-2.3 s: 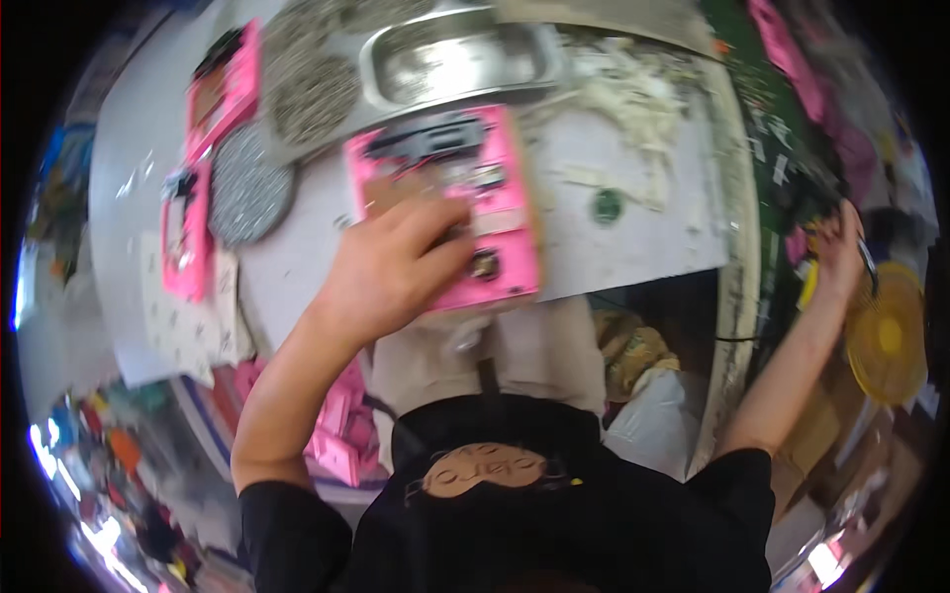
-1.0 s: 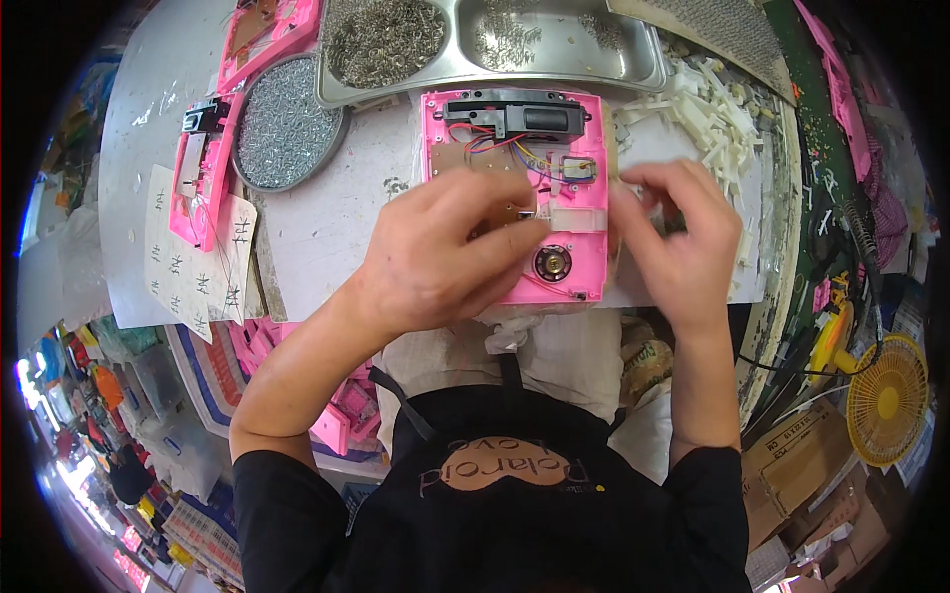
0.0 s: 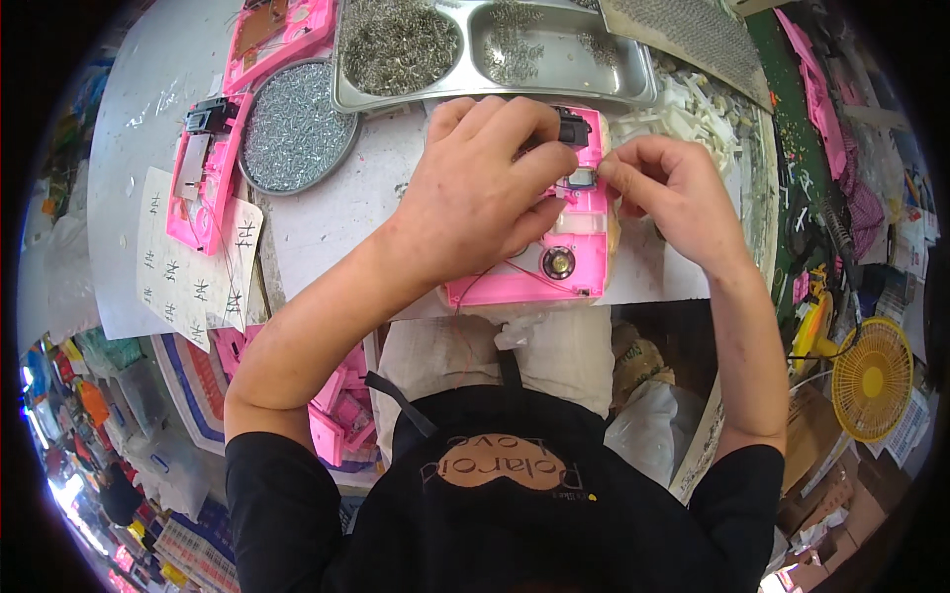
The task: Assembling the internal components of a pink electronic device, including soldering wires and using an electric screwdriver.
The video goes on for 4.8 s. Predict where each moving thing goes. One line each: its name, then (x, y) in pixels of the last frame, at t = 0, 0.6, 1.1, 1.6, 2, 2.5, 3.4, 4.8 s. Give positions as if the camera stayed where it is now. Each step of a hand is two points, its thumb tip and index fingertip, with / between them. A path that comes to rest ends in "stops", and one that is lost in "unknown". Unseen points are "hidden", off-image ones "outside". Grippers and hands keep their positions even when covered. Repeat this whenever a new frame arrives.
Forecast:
pink plastic back cover: (819, 107) (819, 107) (807, 82) (749, 75) (529, 109) (560, 211) (515, 215) (512, 215)
left hand: (548, 204)/(564, 169) (550, 178)/(582, 159) (538, 185)/(558, 171) (559, 140)/(609, 112) (413, 97)/(507, 127) (518, 245)/(473, 139) (469, 244)/(441, 175) (453, 128)/(437, 124)
right hand: (603, 169)/(605, 174) (792, 79)/(793, 80) (827, 115)/(829, 122) unknown

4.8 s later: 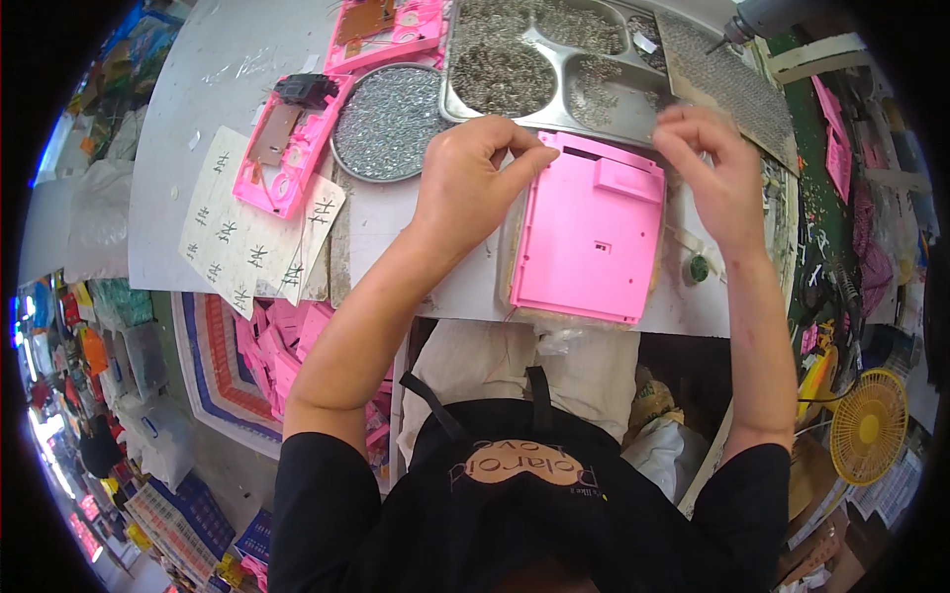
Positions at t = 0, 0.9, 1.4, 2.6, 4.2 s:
left hand: (543, 158)/(528, 152) (395, 143)/(385, 142) (380, 134)/(368, 139) (612, 284)/(621, 274) (594, 248)/(593, 237)
right hand: (653, 143)/(655, 138) (471, 105)/(459, 96) (400, 97)/(403, 90) (659, 245)/(666, 232) unknown

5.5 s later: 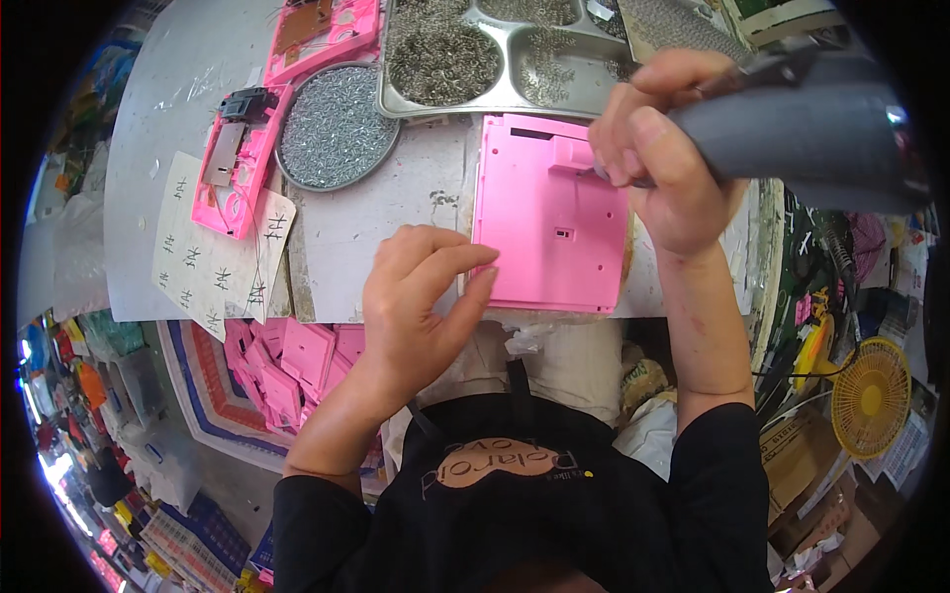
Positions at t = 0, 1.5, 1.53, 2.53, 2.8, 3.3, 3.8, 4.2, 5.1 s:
gray electric screwdriver: (779, 136) (825, 342) (823, 350) (771, 370) (807, 308) (834, 167) (755, 70) (834, 248) (792, 209)
left hand: (479, 272)/(484, 249) (343, 104)/(332, 108) (345, 103)/(333, 107) (551, 239)/(549, 234) (546, 250)/(541, 246) (546, 252)/(542, 249) (550, 255)/(548, 249) (539, 284)/(530, 270) (518, 275)/(502, 264)
right hand: (649, 123)/(654, 69) (767, 355)/(781, 275) (759, 359)/(776, 282) (632, 309)/(672, 292) (671, 275)/(705, 260) (737, 132)/(760, 128) (662, 81)/(648, 32) (804, 355)/(827, 207) (775, 340)/(767, 145)

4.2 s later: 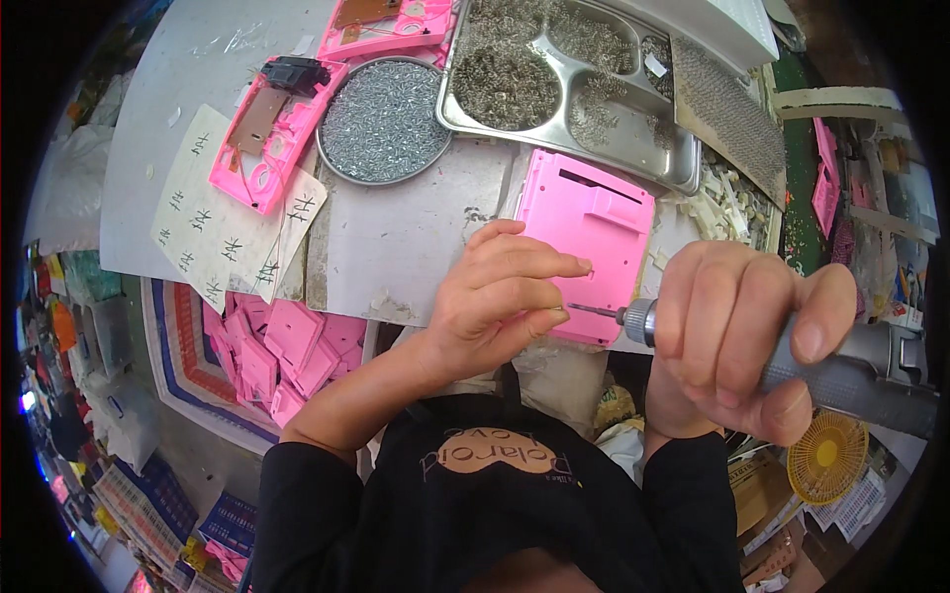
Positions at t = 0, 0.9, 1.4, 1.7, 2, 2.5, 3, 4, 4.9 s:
gray electric screwdriver: (809, 363) (770, 366) (736, 119) (715, 110) (715, 103) (752, 186) (579, 452) (603, 426) (700, 412)
left hand: (559, 315)/(557, 304) (543, 305)/(534, 294) (538, 280)/(530, 272) (556, 299)/(556, 289) (557, 300)/(554, 292) (549, 290)/(550, 281) (522, 311)/(524, 301) (501, 307)/(505, 298) (497, 309)/(532, 269)
right hand: (777, 420)/(812, 340) (766, 413)/(793, 315) (631, 91)/(635, 52) (592, 92)/(603, 72) (577, 89)/(599, 87) (642, 152)/(644, 92) (650, 450)/(668, 333) (591, 407)/(597, 324) (613, 373)/(623, 309)

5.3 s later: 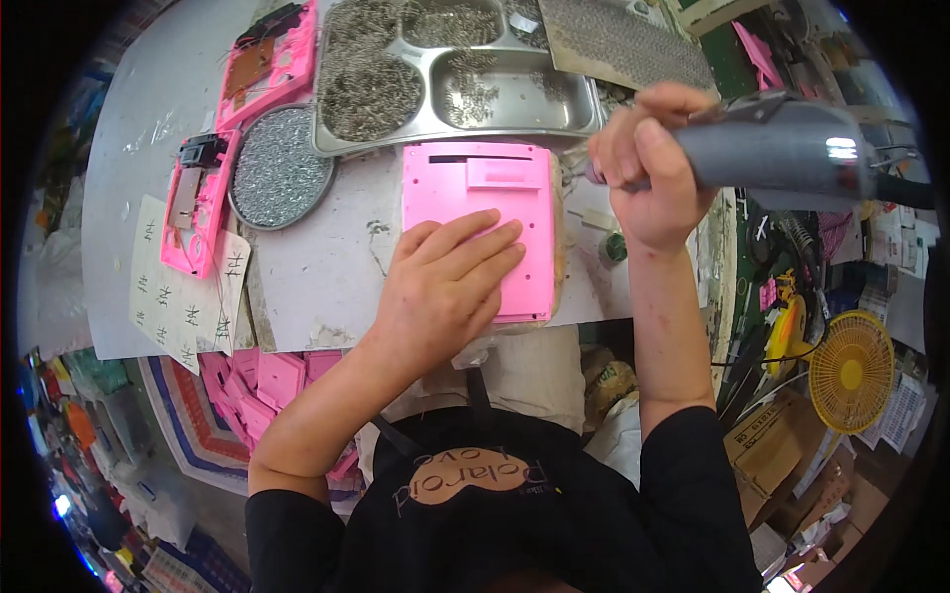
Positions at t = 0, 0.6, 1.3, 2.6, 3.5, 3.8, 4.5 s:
gray electric screwdriver: (750, 154) (745, 208) (843, 299) (696, 25) stops
pink device housing with circuit board: (196, 202) (196, 202) (196, 202) (221, 226) (484, 232) stops
left hand: (487, 281)/(518, 250) (489, 284)/(519, 253) (492, 220)/(476, 184) (233, 344)/(225, 331) (460, 334)/(470, 310) (493, 376)/(523, 341) (425, 388)/(423, 374)
right hand: (645, 132)/(638, 83) (628, 206)/(628, 152) (815, 278)/(811, 155) (507, 265)/(455, 234) (563, 226)/(568, 216) (545, 465)/(518, 427) (443, 331)/(444, 314)

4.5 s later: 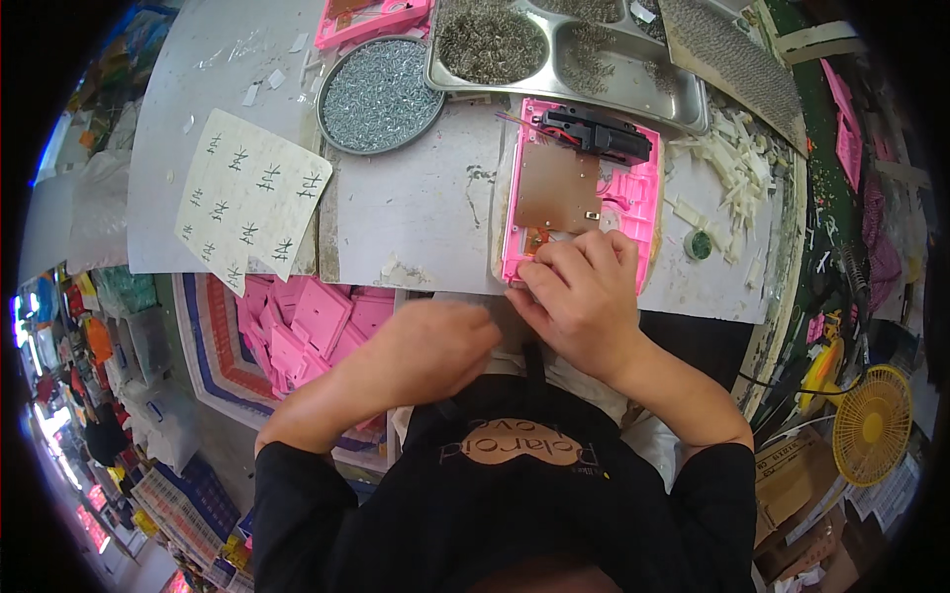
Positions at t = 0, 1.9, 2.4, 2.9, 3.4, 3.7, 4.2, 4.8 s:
white plastic plunger piece: hidden hidden hidden hidden (740, 160) (727, 115) (717, 267) (634, 309)
left hand: (489, 349)/(492, 333) (499, 290)/(507, 273) (495, 293)/(503, 275) (629, 66)/(620, 63) (620, 63)/(616, 49) (648, 94)/(647, 87) (622, 175)/(626, 154) (593, 278)/(593, 267)
right hand: (523, 292)/(530, 274) (614, 267)/(613, 248) (689, 173)/(687, 162) (696, 156)/(702, 145) (742, 166)/(735, 149) (737, 115)/(728, 104) (708, 284)/(731, 243) (636, 324)/(649, 295)

